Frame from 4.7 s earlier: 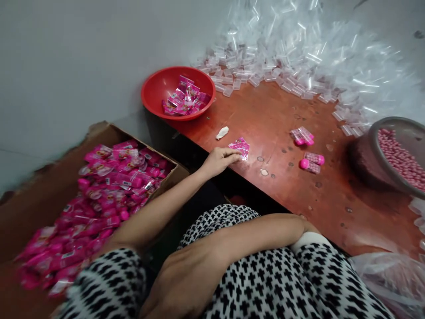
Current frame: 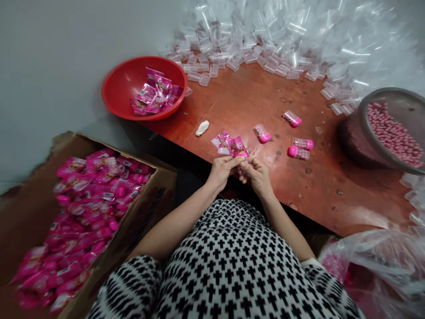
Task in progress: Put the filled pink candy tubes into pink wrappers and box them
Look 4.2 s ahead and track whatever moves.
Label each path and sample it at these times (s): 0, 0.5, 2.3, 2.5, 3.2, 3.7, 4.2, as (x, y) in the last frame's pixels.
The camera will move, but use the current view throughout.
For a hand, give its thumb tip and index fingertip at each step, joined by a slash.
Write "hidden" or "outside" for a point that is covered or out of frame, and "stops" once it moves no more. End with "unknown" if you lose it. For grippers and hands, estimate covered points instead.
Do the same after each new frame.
pink-capped candy tube: (262, 134) (262, 134) (262, 134) (262, 134) (265, 139) (234, 160) (236, 159)
pink printed wrapper: (224, 142) (224, 142) (234, 148) (232, 152) (227, 152) (228, 146) (233, 142)
left hand: (246, 157)/(242, 165) (244, 161)/(243, 167) (232, 153)/(231, 145) (233, 155)/(231, 158) (229, 147)/(227, 153) (228, 143)/(227, 149) (236, 144)/(234, 149)
right hand: (241, 163)/(242, 165) (240, 164)/(247, 163) (236, 146)/(241, 137) (233, 151)/(236, 141) (268, 142)/(271, 140) (237, 167)/(241, 167) (238, 164)/(242, 164)

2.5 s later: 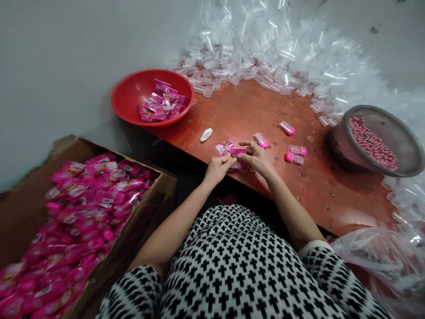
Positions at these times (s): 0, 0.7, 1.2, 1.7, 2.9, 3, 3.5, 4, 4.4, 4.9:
pink-capped candy tube: (262, 140) (265, 145) (242, 161) (244, 161) (242, 159) (243, 160) (156, 140) hidden hidden hidden
pink printed wrapper: (236, 156) (232, 156) (234, 150) (239, 147) (239, 148) (240, 150) (153, 139) hidden hidden hidden
pink printed wrapper: (226, 147) (226, 147) (226, 147) (226, 147) (226, 147) (226, 147) (226, 147) (229, 147) (235, 150) (247, 164)
left hand: (237, 159)/(235, 163) (234, 152)/(231, 158) (233, 148)/(231, 153) (241, 148)/(239, 153) (245, 152)/(242, 159) (246, 155)/(243, 161) (167, 146)/(181, 142) (228, 152)/(228, 147) (231, 154)/(231, 149) (249, 163)/(245, 166)
right hand: (238, 155)/(239, 146) (267, 148)/(269, 147) (242, 170)/(245, 170) (243, 167)/(245, 168) (247, 166)/(245, 164) (248, 166)/(247, 164) (243, 159)/(244, 163) (248, 157)/(249, 163) (236, 145)/(240, 143) (247, 157)/(244, 151)

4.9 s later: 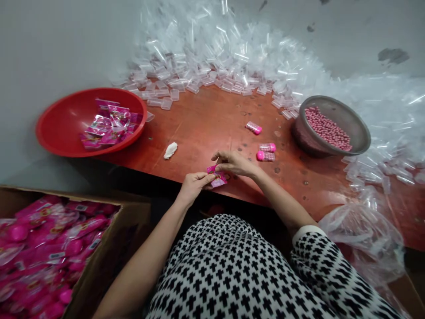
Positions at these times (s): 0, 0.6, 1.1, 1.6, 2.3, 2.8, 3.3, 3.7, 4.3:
pink-capped candy tube: (254, 128) (235, 145) (235, 147) (215, 176) (213, 174) (223, 166) (219, 165) (219, 165) (230, 162)
pink printed wrapper: (217, 175) (204, 170) (200, 170) (193, 169) (200, 164) (195, 164) (197, 166) (204, 166) (193, 165)
left hand: (217, 175)/(216, 178) (205, 166)/(201, 170) (198, 163)/(197, 168) (191, 161)/(193, 167) (201, 159)/(202, 164) (196, 160)/(196, 164) (201, 167)/(202, 170) (205, 165)/(205, 170) (193, 162)/(193, 166)
right hand: (216, 168)/(212, 162) (243, 144)/(234, 139) (231, 149)/(239, 155) (216, 179)/(223, 178) (214, 177)/(221, 177) (224, 165)/(227, 165) (231, 156)/(224, 168) (245, 150)/(237, 160) (231, 166)/(233, 165)

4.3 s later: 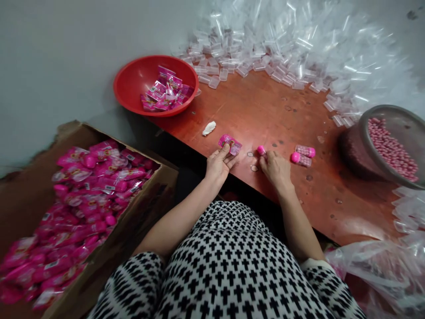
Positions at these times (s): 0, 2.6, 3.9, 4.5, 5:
pink-capped candy tube: (262, 153) (212, 173) (223, 159) (228, 158) (229, 155)
pink printed wrapper: (230, 145) (200, 161) (215, 145) (226, 147) (227, 147)
left hand: (230, 143)/(228, 147) (216, 166)/(217, 176) (218, 154)/(223, 164) (223, 152)/(230, 164) unknown
right hand: (262, 158)/(263, 158) (215, 181)/(217, 182) (222, 165)/(221, 171) (228, 163)/(229, 170) (231, 159)/(230, 169)

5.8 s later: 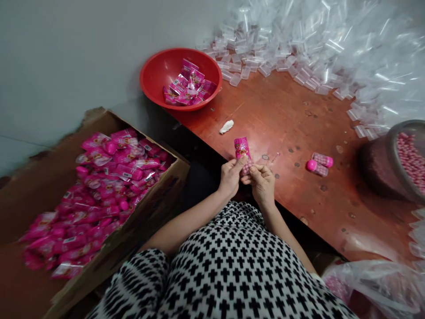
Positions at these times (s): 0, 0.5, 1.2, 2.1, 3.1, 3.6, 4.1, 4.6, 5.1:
small white crumpled wad: (226, 127) (226, 127) (226, 127) (226, 127) (226, 127) (226, 127) (226, 127) (226, 127) (201, 123)
heap of pink wrapped candy tubes: (101, 195) (101, 195) (101, 195) (101, 195) (119, 199) (98, 208) (107, 192) stops
left hand: (249, 156)/(246, 167) (247, 156)/(247, 163) (251, 161)/(252, 170) (125, 151)/(136, 142) unknown
right hand: (251, 167)/(252, 168) (251, 167)/(254, 168) (254, 164)/(256, 168) (231, 164)/(235, 167) (90, 171)/(106, 158) (16, 290)/(18, 265) (132, 169)/(134, 168) (232, 134)/(229, 127) (200, 123)/(202, 121)

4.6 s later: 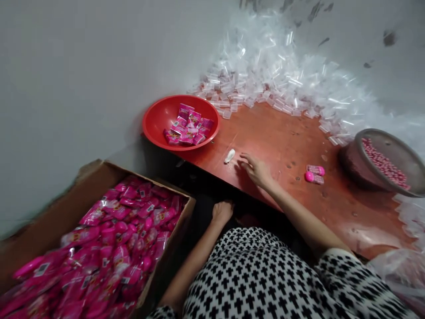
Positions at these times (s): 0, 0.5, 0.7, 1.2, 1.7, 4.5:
pink-capped candy tube: (316, 169) (316, 169) (316, 169) (324, 165) (293, 142) hidden
pink-capped candy tube: (314, 178) (314, 178) (314, 178) (316, 170) (290, 152) hidden
small white crumpled wad: (230, 156) (211, 158) (211, 159) (243, 154) hidden hidden
left hand: (233, 205)/(232, 206) (235, 202)/(232, 203) (235, 203)/(232, 204) (285, 215)/(289, 213) (301, 188)/(296, 176) unknown
right hand: (242, 163)/(237, 157) (210, 157)/(209, 155) (209, 158)/(203, 151) (307, 165)/(314, 160) (329, 153)/(343, 140) (376, 302)/(351, 286)

